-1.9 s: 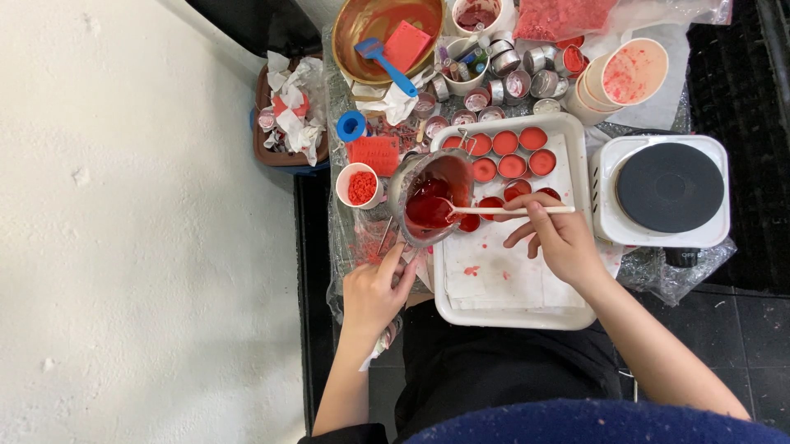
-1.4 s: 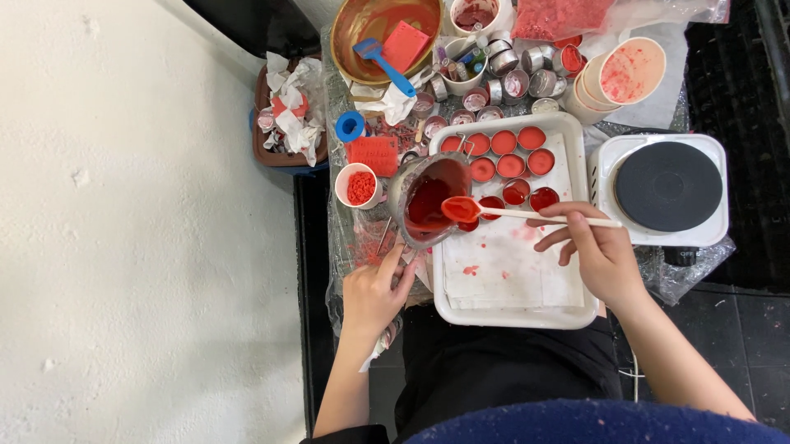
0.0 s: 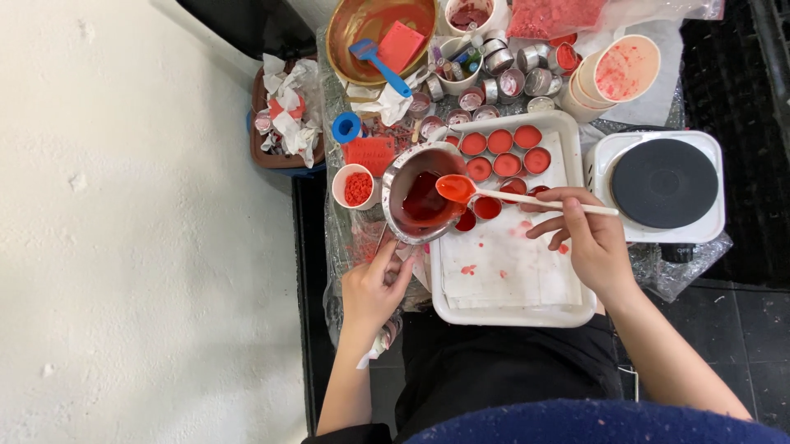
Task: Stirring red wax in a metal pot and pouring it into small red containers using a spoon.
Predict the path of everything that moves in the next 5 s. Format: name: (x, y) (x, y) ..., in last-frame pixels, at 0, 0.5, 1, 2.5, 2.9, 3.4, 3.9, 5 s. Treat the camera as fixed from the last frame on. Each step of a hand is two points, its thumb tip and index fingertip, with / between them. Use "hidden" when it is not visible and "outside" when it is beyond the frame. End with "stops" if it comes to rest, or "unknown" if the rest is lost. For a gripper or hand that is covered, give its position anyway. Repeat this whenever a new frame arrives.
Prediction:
small metal melting pot: (425, 192) (453, 183) (453, 182) (453, 182) (451, 182) (451, 183) (451, 183) (457, 172)
long white plastic spoon: (527, 200) (534, 200) (537, 208) (522, 200) (536, 196) (555, 210) (554, 216) (548, 186)
left hand: (411, 260)/(398, 242) (432, 249)/(422, 232) (432, 245)/(423, 228) (433, 246)/(422, 230) (431, 247)/(421, 230) (431, 247)/(421, 230) (429, 247)/(419, 229) (436, 237)/(425, 217)
right hand: (569, 198)/(541, 198) (565, 220)/(548, 206) (579, 206)/(551, 206) (547, 204)/(530, 199) (578, 193)/(552, 195) (594, 221)/(570, 213) (593, 230)/(571, 218) (586, 192)/(564, 187)

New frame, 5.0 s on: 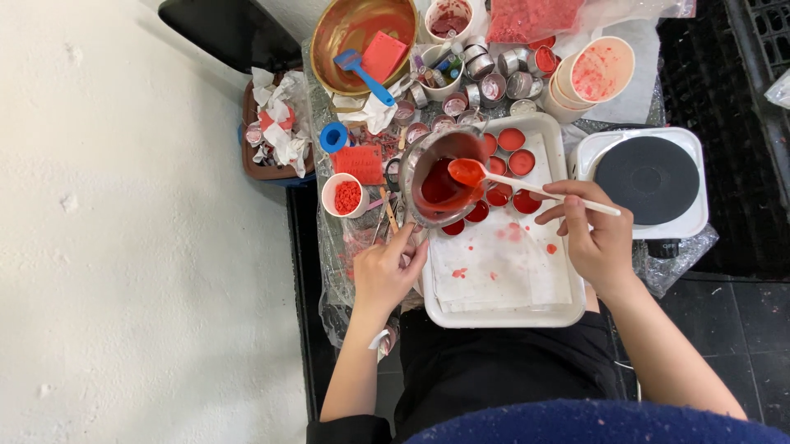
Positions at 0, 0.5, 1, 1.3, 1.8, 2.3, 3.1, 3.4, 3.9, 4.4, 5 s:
small metal melting pot: (443, 178) (466, 161) (464, 165) (462, 165) (460, 164) (462, 164) (460, 164) (460, 164) (462, 163) (463, 162) (497, 165)
long white plastic spoon: (533, 189) (534, 189) (568, 193) (574, 197) (565, 203) (539, 180) (567, 193) (571, 200) (569, 201) (570, 197) (575, 197)
left hand: (425, 243)/(413, 224) (442, 231)/(432, 213) (441, 233)/(430, 214) (440, 233)/(430, 214) (439, 231)/(429, 213) (440, 232)/(430, 214) (439, 233)/(429, 213) (438, 232)/(430, 214) (439, 232)/(430, 213) (439, 231)/(431, 212) (463, 235)/(456, 215)
right hand: (570, 193)/(550, 190) (573, 184)/(548, 187) (613, 195)/(587, 191) (615, 206)/(591, 200) (599, 219)/(580, 207) (565, 196)/(551, 187) (609, 201)/(591, 195) (608, 215)/(593, 205) (601, 219)/(589, 209) (611, 208)/(594, 199) (606, 220)/(596, 208)

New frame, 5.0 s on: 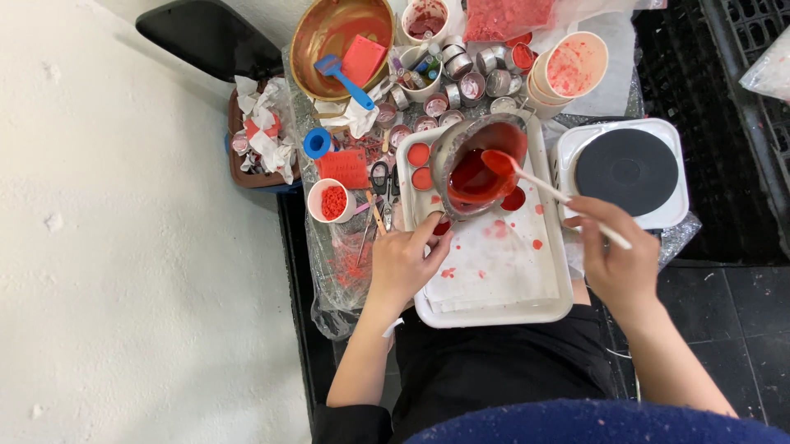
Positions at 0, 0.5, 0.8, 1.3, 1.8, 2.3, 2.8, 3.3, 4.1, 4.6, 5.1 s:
long white plastic spoon: (555, 194) (557, 205) (589, 204) (594, 209) (586, 206) (551, 201) (594, 204) (599, 211) (565, 193) (559, 199) (596, 211)
right hand: (586, 214)/(577, 203) (604, 206)/(583, 203) (633, 210)/(613, 204) (633, 226)/(619, 215) (620, 223)/(608, 214) (591, 200)/(573, 197) (633, 211)/(618, 205) (635, 227)/(623, 216) (590, 209)/(584, 203) (603, 201)/(588, 199) (637, 224)/(625, 217)

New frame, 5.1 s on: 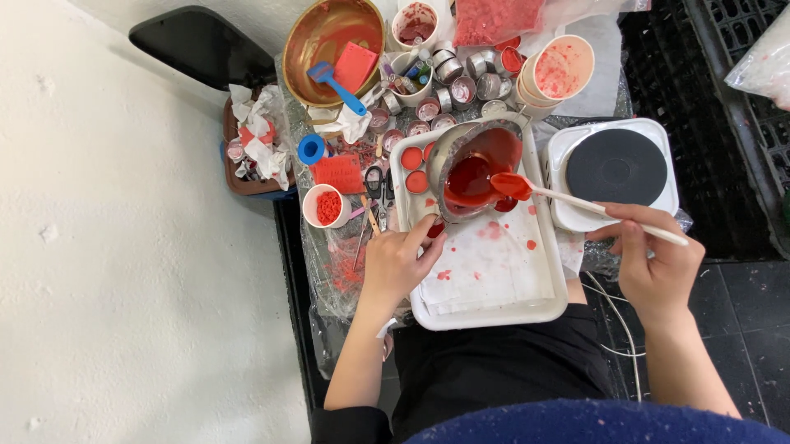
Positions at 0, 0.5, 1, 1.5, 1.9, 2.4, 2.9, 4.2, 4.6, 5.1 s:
small metal melting pot: (474, 169) (477, 167) (473, 168) (467, 167) (459, 167) (391, 193) (383, 206) (388, 213) stops
long white plastic spoon: (588, 206) (590, 208) (584, 205) (584, 197) (570, 194) (475, 199) (448, 210) (483, 223) (473, 220) (466, 215)
left hand: (443, 237)/(435, 218) (443, 236)/(435, 218) (442, 238)/(435, 219) (441, 239)/(430, 218) (433, 239)/(420, 219) (382, 264)/(366, 249) (375, 273)/(361, 259) (376, 277)/(362, 264) stops
right hand: (628, 217)/(616, 211) (622, 220)/(612, 219) (617, 217)/(609, 212) (622, 205)/(610, 206) (604, 202)/(596, 197) (505, 210)/(497, 203) (482, 199)/(470, 199) (513, 240)/(501, 231) (500, 239)/(490, 230) (500, 214)/(488, 209)

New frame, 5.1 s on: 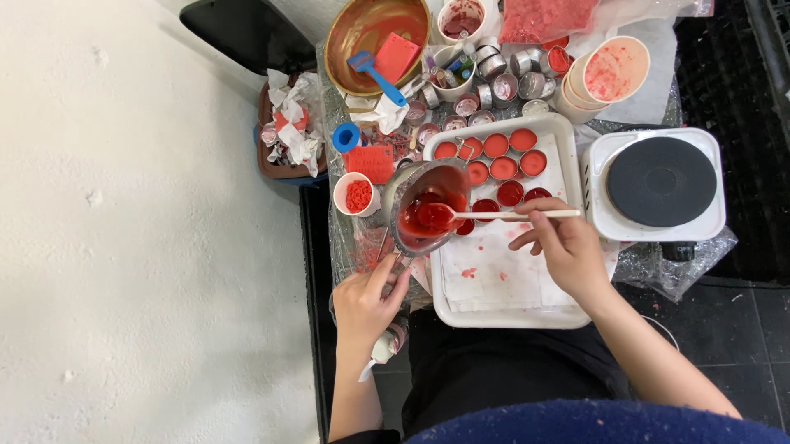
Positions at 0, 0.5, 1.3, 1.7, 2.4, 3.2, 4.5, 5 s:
small metal melting pot: (426, 206) (426, 207) (432, 205) (432, 205) (435, 204) (438, 204) (430, 204) (442, 189)
long white plastic spoon: (499, 215) (530, 221) (523, 219) (502, 207) (510, 209) (519, 212) (514, 205) (532, 197)
left hand: (406, 270)/(394, 256) (404, 269)/(393, 254) (406, 268)/(396, 253) (409, 267)/(397, 254) (409, 266)/(399, 253) (410, 266)/(400, 255) (405, 266)/(395, 253) (415, 253)/(404, 239)
right hand: (535, 216)/(522, 210) (566, 232)/(552, 223) (552, 241)/(542, 231) (530, 221)/(518, 212) (543, 220)/(529, 213) (548, 224)/(535, 215) (547, 216)/(534, 207) (568, 209)/(553, 200)

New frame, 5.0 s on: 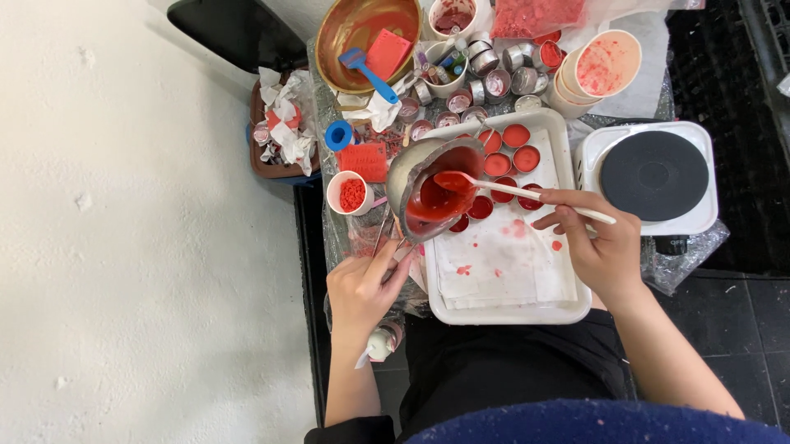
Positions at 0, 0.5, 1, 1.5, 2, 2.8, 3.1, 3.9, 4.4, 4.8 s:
small metal melting pot: (434, 187) (460, 180) (461, 182) (461, 181) (467, 181) (470, 183) (470, 183) (462, 181) (461, 179) (464, 175)
long white plastic spoon: (525, 194) (544, 197) (546, 198) (538, 206) (550, 200) (558, 210) (551, 204) (557, 197) (564, 193) (572, 190)
left hand: (409, 253)/(397, 239) (423, 247)/(413, 234) (424, 247)/(415, 236) (424, 245)/(416, 234) (425, 245)/(418, 237) (427, 247)/(420, 238) (426, 246)/(419, 238) (421, 247)/(412, 235) (420, 243)/(410, 232) (424, 240)/(413, 230)
right hand: (561, 205)/(546, 197) (576, 214)/(565, 208) (571, 216)/(560, 214) (571, 226)/(553, 226) (578, 219)/(565, 215) (593, 225)/(581, 228) (580, 221)/(567, 220) (590, 209)/(578, 207) (593, 205)/(581, 201) (601, 202)/(588, 197)

